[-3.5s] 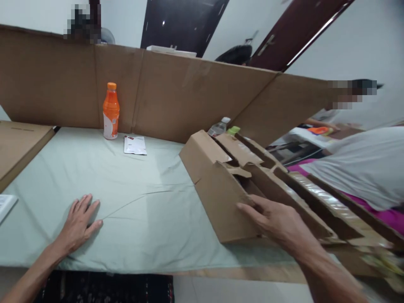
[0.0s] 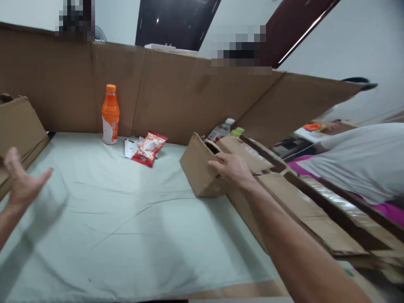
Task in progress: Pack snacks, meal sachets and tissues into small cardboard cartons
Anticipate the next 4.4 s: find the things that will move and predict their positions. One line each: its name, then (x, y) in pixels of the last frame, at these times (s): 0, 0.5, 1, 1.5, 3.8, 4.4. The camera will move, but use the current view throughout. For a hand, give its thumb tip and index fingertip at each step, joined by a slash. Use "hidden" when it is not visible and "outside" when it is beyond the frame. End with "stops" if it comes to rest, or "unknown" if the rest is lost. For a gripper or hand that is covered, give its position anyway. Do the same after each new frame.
small cardboard carton: (203, 166) (159, 244) (166, 255) (166, 256) (80, 169) (50, 137)
white and orange packet with sachets: hidden (158, 249) (150, 251) (148, 251) (141, 149) (141, 149)
right hand: (210, 163)/(214, 168) (217, 280)/(184, 261) (158, 262)/(144, 235) (152, 250)/(144, 240) (158, 173)/(158, 171) (244, 167)/(252, 166)

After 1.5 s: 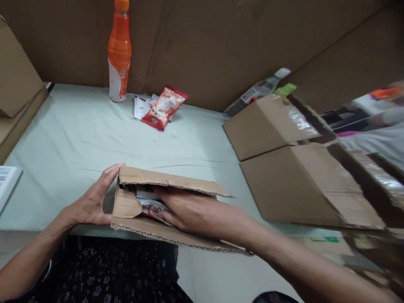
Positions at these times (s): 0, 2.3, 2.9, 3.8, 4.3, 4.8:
small cardboard carton: (167, 209) (75, 127) (41, 86) stops
small cardboard carton: (265, 126) (265, 126) (265, 126) (175, 202) (158, 210) (124, 199)
white and orange packet with sachets: (150, 205) (153, 104) stops
white meal sachets: hidden hidden hidden (165, 190) (141, 194) (215, 83)
left hand: (123, 221)/(119, 166) (66, 157)/(15, 124) (72, 132)/(28, 105) (125, 221)/(107, 156) (119, 228)/(104, 167) (93, 222)/(80, 163)
right hand: (154, 204)/(147, 195) (167, 133)/(167, 132) (276, 128)/(287, 127) (215, 230)/(193, 230) (163, 197)/(160, 201) (216, 106)/(229, 113)

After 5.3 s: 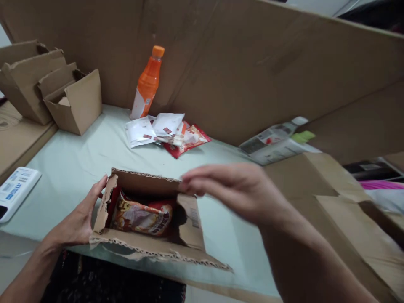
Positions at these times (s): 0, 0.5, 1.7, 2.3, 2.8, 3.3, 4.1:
small cardboard carton: (150, 215) (159, 217) hidden hidden (56, 82) stops
small cardboard carton: (353, 240) (353, 240) (353, 240) (353, 240) (351, 245) (291, 287) (212, 259)
red and gold snack packet: (142, 216) (176, 178) (165, 134) stops
white printed meal sachets: hidden hidden hidden hidden hidden (242, 247) (171, 230)
right hand: (187, 176)/(176, 175) (193, 184)/(189, 194) (189, 192)/(185, 191) (241, 201)/(234, 194) (369, 238)/(385, 252) outside (183, 249)/(178, 246)

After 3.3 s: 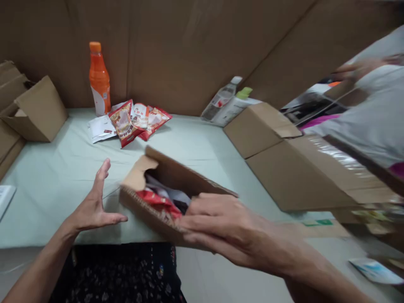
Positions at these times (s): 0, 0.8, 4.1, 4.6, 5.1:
small cardboard carton: (174, 200) (152, 209) (17, 137) (10, 138) (10, 138)
small cardboard carton: (309, 175) (309, 175) (309, 175) (309, 175) (268, 177)
white printed meal sachets: (169, 192) (135, 202) (149, 117) stops
left hand: (126, 216)/(106, 162) (117, 240)/(105, 175) (29, 161)/outside unknown
right hand: (189, 229)/(180, 233) (143, 213)/(143, 213) (145, 171)/(142, 170) (278, 142)/(291, 135) (267, 164)/(275, 169)

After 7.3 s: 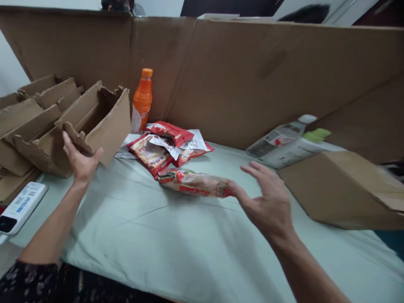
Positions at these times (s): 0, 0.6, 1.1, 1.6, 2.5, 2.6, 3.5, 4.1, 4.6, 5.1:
small cardboard carton: (100, 125) (110, 114) (105, 112) stops
small cardboard carton: (341, 189) (341, 189) (341, 189) (341, 189) (347, 179) (345, 185) outside outside (244, 300) (220, 280)
clear snack bag with red label: (194, 183) (197, 203) (195, 193) (195, 166) stops
purple tissue pack: hidden hidden hidden hidden hidden hidden outside outside (228, 269) (238, 236)
left hand: (102, 150)/(64, 129) (111, 129)/(90, 118) (127, 158)/(123, 146) (134, 156)/(130, 148) (133, 157)/(124, 144) (132, 156)/(124, 143) (171, 302)/(172, 204) (170, 291)/(169, 206) (162, 272)/(160, 202) (149, 268)/(147, 197)
right hand: (230, 181)/(236, 168) (247, 242)/(235, 213) (219, 203)/(208, 195) (207, 158)/(205, 155) (373, 179)/(378, 181) unknown

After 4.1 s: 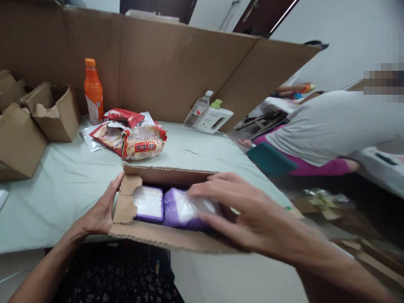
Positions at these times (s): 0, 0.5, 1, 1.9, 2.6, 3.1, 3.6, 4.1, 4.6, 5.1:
small cardboard carton: (174, 210) (161, 202) (148, 196) (138, 204) (105, 186) (45, 142) (50, 139) stops
purple tissue pack: (188, 209) (170, 202) (173, 180) (178, 148) stops
purple tissue pack: (148, 205) (148, 205) (148, 205) (122, 202) (180, 175) (179, 173) (174, 165) stops
left hand: (134, 228)/(125, 172) (129, 222)/(119, 173) (119, 221)/(109, 173) (108, 218)/(94, 175) (85, 221)/(57, 178) (54, 172)/outside (120, 168)/(108, 149) (131, 189)/(129, 173) (139, 231)/(144, 208) (145, 261)/(149, 228)
right hand: (196, 210)/(180, 201) (179, 209)/(170, 198) unknown

